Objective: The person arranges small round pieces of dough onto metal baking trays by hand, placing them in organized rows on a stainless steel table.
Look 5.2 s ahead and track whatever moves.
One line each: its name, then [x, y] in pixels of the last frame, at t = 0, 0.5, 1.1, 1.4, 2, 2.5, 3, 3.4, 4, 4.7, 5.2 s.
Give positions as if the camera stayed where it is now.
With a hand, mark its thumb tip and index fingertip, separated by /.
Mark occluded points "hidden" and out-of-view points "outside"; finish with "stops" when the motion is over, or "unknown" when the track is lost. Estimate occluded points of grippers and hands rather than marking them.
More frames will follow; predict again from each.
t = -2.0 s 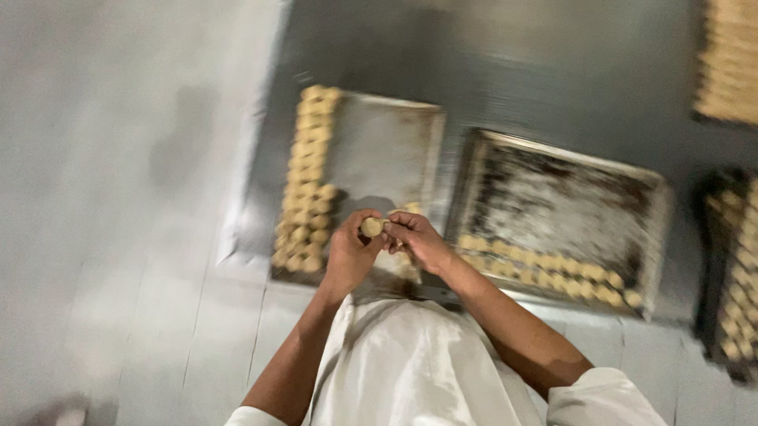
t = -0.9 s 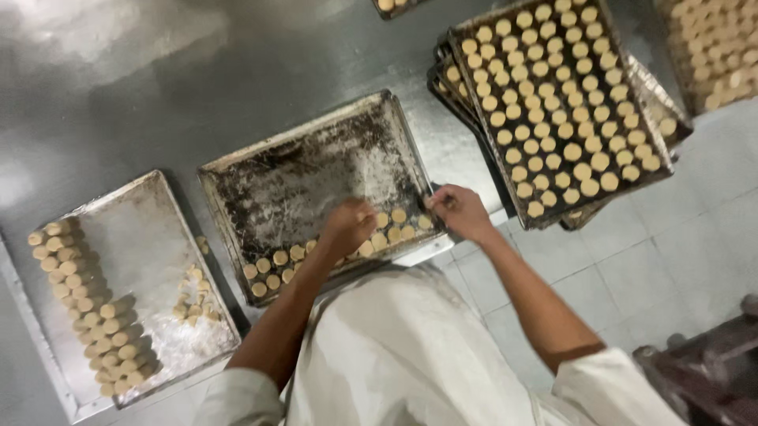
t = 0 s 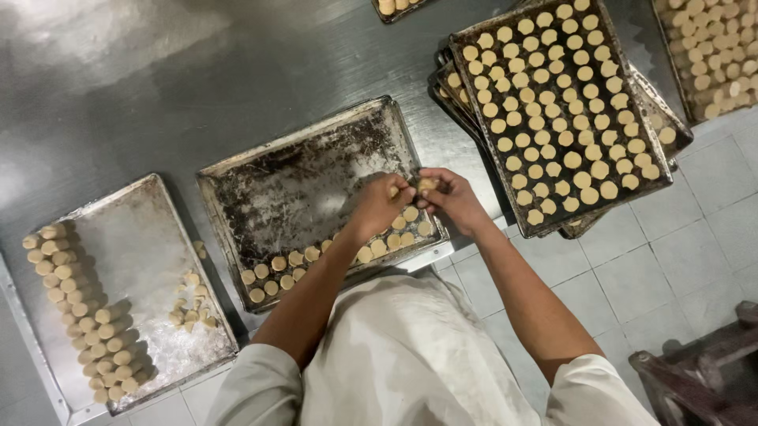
stack of dough rounds: [426, 186] [415, 198] [378, 209] [378, 205] [355, 211] [337, 220] [311, 229] [304, 233] [296, 234] [262, 249] [250, 230]
left hand: [411, 193]/[406, 196] [383, 205]/[377, 207] [370, 210]/[367, 213] [360, 210]/[358, 215] [344, 215]/[346, 214] [317, 230]/[311, 232] [303, 236]/[303, 234] [292, 237]/[295, 236] [264, 246]/[269, 244] [259, 265]/[247, 237] [240, 244]/[230, 242]
right hand: [425, 194]/[421, 178] [416, 199]/[410, 189] [383, 209]/[377, 201] [380, 206]/[376, 198] [361, 211]/[355, 204] [339, 221]/[333, 212] [316, 229]/[321, 228] [308, 229]/[312, 231] [292, 232]/[294, 232] [273, 241]/[268, 238] [262, 231]/[260, 218]

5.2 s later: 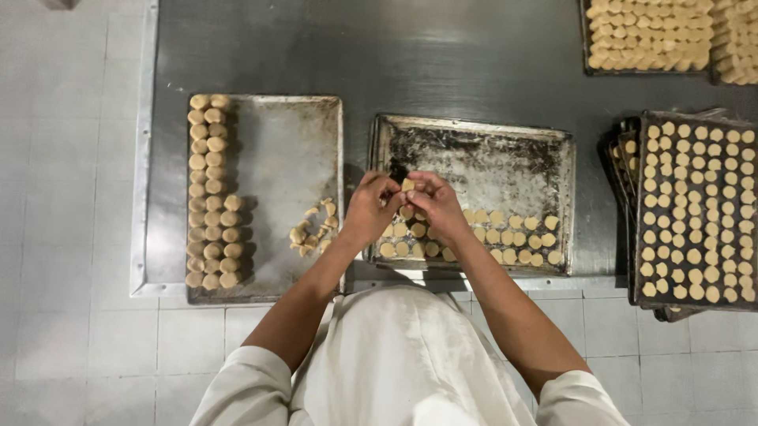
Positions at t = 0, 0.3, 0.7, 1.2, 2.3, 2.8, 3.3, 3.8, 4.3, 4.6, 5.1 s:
stack of dough rounds: [407, 187] [413, 189] [417, 193] [428, 189] [466, 188] [477, 192] hidden hidden hidden hidden hidden
stack of dough rounds: [233, 202] [233, 202] [233, 202] [233, 202] [233, 202] [233, 202] [233, 202] [233, 202] [233, 202] [265, 234] [290, 220]
left hand: [401, 196]/[394, 189] [402, 194]/[400, 193] [386, 189]/[380, 191] [420, 192]/[409, 191] [461, 185]/[459, 184] [468, 189]/[463, 185] [315, 208]/[311, 208] [235, 269]/[231, 266] [301, 342]/[298, 335] [273, 355]/[269, 349] [294, 307]/[290, 302]
right hand: [410, 193]/[411, 180] [411, 194]/[407, 183] [416, 195]/[413, 184] [427, 197]/[426, 184] [470, 190]/[469, 193] [484, 198]/[485, 196] [470, 196]/[472, 185] [416, 211]/[414, 198] [262, 253]/[234, 223] [269, 240]/[256, 231] [295, 230]/[289, 220]

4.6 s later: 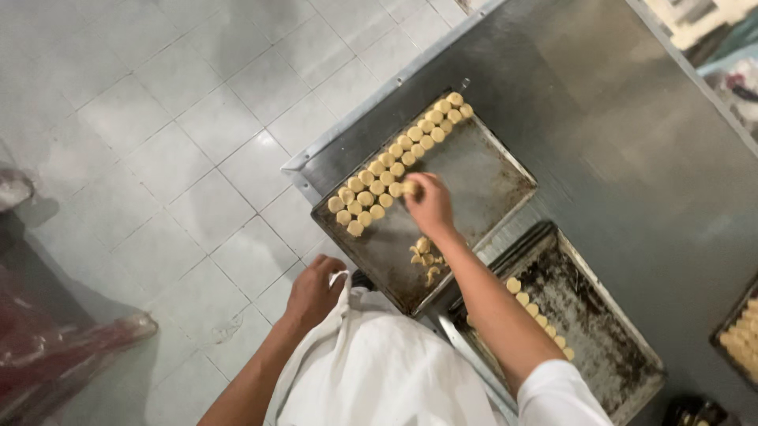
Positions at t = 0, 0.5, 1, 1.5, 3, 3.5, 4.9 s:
stack of dough rounds: [411, 188] [428, 195] [560, 299] [622, 372] [616, 381] [627, 392] [641, 408]
left hand: [346, 277]/[344, 270] [389, 258]/[387, 252] [563, 312]/[561, 306] [613, 364]/[592, 356] [606, 365]/[602, 355] [619, 380]/[607, 369] [626, 378]/[619, 375]
right hand: [408, 194]/[408, 180] [425, 205]/[426, 194] [557, 297]/[550, 293] [622, 375]/[616, 364] [606, 372]/[606, 364] [619, 385]/[620, 376] [629, 398]/[631, 389]

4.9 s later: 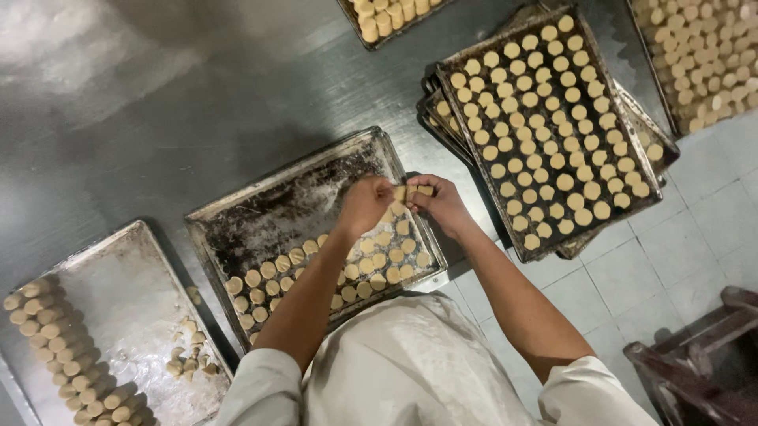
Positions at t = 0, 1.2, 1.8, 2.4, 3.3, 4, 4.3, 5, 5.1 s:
stack of dough rounds: [420, 191] [358, 201] [344, 213] [334, 213] [299, 229] [302, 223] [275, 238] [263, 247] [268, 244]
left hand: [390, 192]/[387, 195] [347, 205]/[348, 205] [334, 215]/[334, 213] [310, 222]/[305, 224] [287, 235]/[288, 233] [236, 241]/[239, 241] [242, 251]/[242, 248] [244, 256]/[247, 256] [237, 257]/[236, 256]
right hand: [410, 197]/[407, 186] [362, 205]/[365, 202] [345, 212]/[345, 213] [327, 221]/[326, 209] [299, 232]/[296, 222] [293, 224]/[293, 222] [283, 238]/[279, 234] [264, 251]/[261, 239] [266, 251]/[261, 238]

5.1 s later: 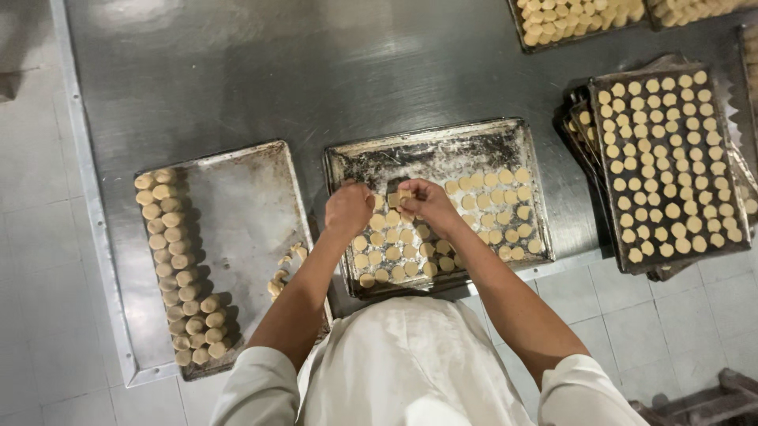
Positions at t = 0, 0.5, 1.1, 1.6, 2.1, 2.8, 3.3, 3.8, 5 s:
stack of dough rounds: [405, 195] [379, 197] [385, 188] [402, 183] [420, 175] [447, 169] hidden hidden hidden
left hand: [377, 199]/[372, 199] [363, 202]/[356, 204] [369, 187]/[365, 190] [387, 182]/[381, 180] [416, 175]/[411, 174] [439, 166]/[438, 166] [396, 191]/[389, 194] [396, 271]/[393, 267] [391, 288]/[387, 284]
right hand: [402, 201]/[399, 189] [380, 202]/[376, 191] [386, 191]/[389, 183] [403, 187]/[409, 185] [419, 182]/[425, 179] [450, 171]/[453, 171] [452, 179]/[453, 165] [461, 161]/[463, 162] [450, 179]/[453, 175]

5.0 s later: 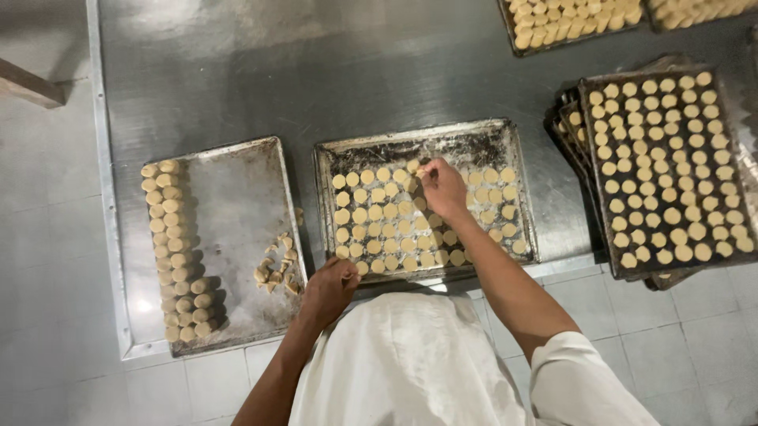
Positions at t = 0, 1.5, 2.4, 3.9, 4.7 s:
stack of dough rounds: [203, 301] hidden [242, 270] [460, 175] [420, 182]
left hand: [357, 276]/[353, 273] [353, 277]/[350, 273] [270, 373]/[269, 371] [439, 185]/[431, 185] [417, 183]/[411, 183]
right hand: [424, 174]/[427, 171] [414, 177]/[417, 150] [239, 278]/[232, 271] [470, 184]/[464, 180] [435, 182]/[430, 184]

